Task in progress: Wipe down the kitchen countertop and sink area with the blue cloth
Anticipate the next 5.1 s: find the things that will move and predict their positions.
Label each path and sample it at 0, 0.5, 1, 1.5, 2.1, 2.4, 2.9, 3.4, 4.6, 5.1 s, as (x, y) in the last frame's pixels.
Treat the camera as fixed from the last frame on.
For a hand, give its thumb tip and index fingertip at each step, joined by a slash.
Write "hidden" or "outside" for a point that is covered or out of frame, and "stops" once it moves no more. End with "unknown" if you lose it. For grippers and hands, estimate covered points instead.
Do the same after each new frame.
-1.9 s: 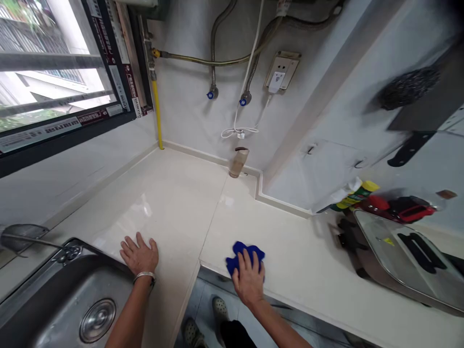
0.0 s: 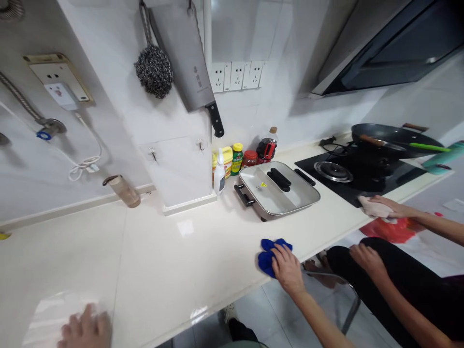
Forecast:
blue cloth: (274, 256) (251, 244) (225, 202) (227, 192) (208, 215) (166, 232) (168, 234) (217, 216) (177, 216) (173, 223)
left hand: (105, 305)/(95, 300) (126, 287)/(110, 284) unknown
right hand: (275, 258)/(272, 249) (246, 249)/(247, 238) (224, 207)/(225, 199) (224, 197)/(226, 189) (201, 223)/(205, 212) (160, 245)/(160, 230) (168, 242)/(164, 230) (217, 218)/(216, 211) (175, 224)/(169, 215) (170, 233)/(166, 223)

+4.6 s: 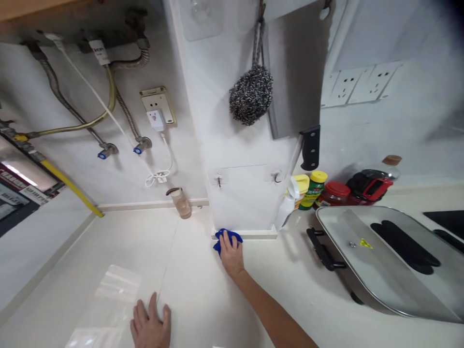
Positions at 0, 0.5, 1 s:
blue cloth: (227, 241) (222, 248) (255, 256)
right hand: (223, 250)/(218, 236) (217, 259)/(214, 245) (249, 264)/(247, 250)

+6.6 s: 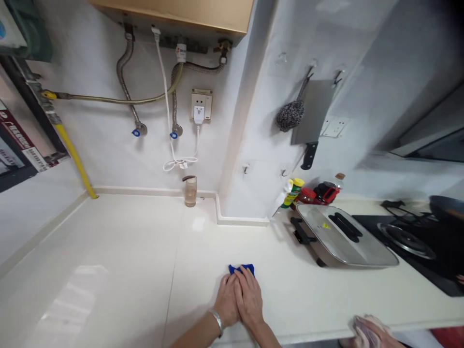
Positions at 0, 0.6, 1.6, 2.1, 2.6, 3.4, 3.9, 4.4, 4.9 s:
blue cloth: (241, 272) (234, 310) (247, 301) (233, 266) (239, 297) outside outside outside outside
left hand: (248, 302)/(252, 281) (230, 326)/(239, 308) (232, 285)/(228, 267) (211, 245)/(210, 260) (221, 294)/(223, 273) (260, 344)/(259, 320) outside outside outside

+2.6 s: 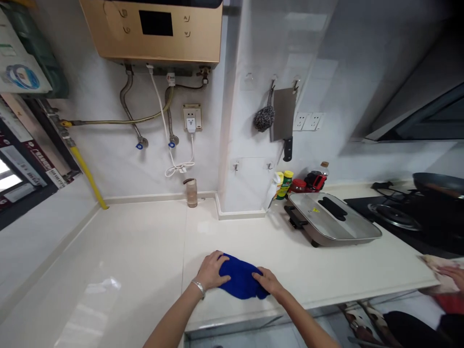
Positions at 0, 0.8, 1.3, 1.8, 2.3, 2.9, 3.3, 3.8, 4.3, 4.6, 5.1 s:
blue cloth: (241, 277) (282, 321) outside outside outside outside outside outside outside (343, 284) (285, 291)
left hand: (226, 276)/(226, 259) (261, 312)/(260, 294) (328, 324)/(319, 325) (363, 339)/(356, 335) outside outside (327, 344)/(320, 347) outside outside (308, 258)/(296, 254) (256, 245)/(250, 245)

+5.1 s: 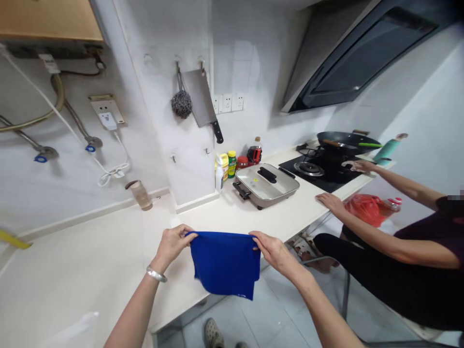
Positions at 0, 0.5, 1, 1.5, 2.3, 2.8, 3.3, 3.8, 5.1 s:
blue cloth: (225, 263) (215, 216) (219, 252) (214, 233) (210, 234) (213, 241) (227, 243) (228, 218) (246, 246)
left hand: (197, 233)/(194, 233) (188, 235)/(188, 231) (193, 281)/(194, 281) (192, 229)/(191, 224) (209, 241)/(209, 228) (201, 249)/(202, 238) (160, 242)/(153, 235) stops
right hand: (255, 241)/(247, 235) (247, 234)/(239, 225) (248, 279)/(238, 270) (234, 226)/(234, 216) (226, 242)/(223, 230) (210, 243)/(214, 233) (228, 244)/(224, 230) (230, 218)/(225, 208) (249, 247)/(244, 233)

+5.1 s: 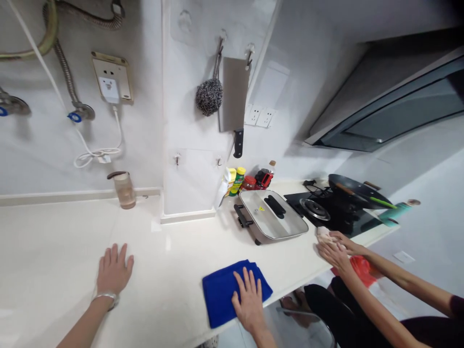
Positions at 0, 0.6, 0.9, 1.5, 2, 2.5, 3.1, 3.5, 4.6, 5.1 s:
blue cloth: (235, 291) (275, 263) (268, 271) (187, 280) (218, 267) (208, 237) (141, 251) (146, 244) (164, 285) (245, 294)
left hand: (130, 257)/(124, 246) (130, 258)/(124, 247) (130, 260)/(125, 248) (130, 263)/(126, 250) (94, 263)/(87, 252) (95, 263)/(89, 251) (95, 265)/(88, 252) (95, 266)/(88, 251) (93, 264)/(86, 253) (95, 262)/(88, 250)
right hand: (238, 293)/(236, 273) (271, 262)/(274, 252) (261, 275)/(265, 262) (178, 292)/(184, 270) (217, 268)/(219, 252) (202, 237)/(208, 227) (146, 249)/(132, 242) (135, 240)/(138, 224) (156, 281)/(157, 260) (238, 283)/(240, 266)

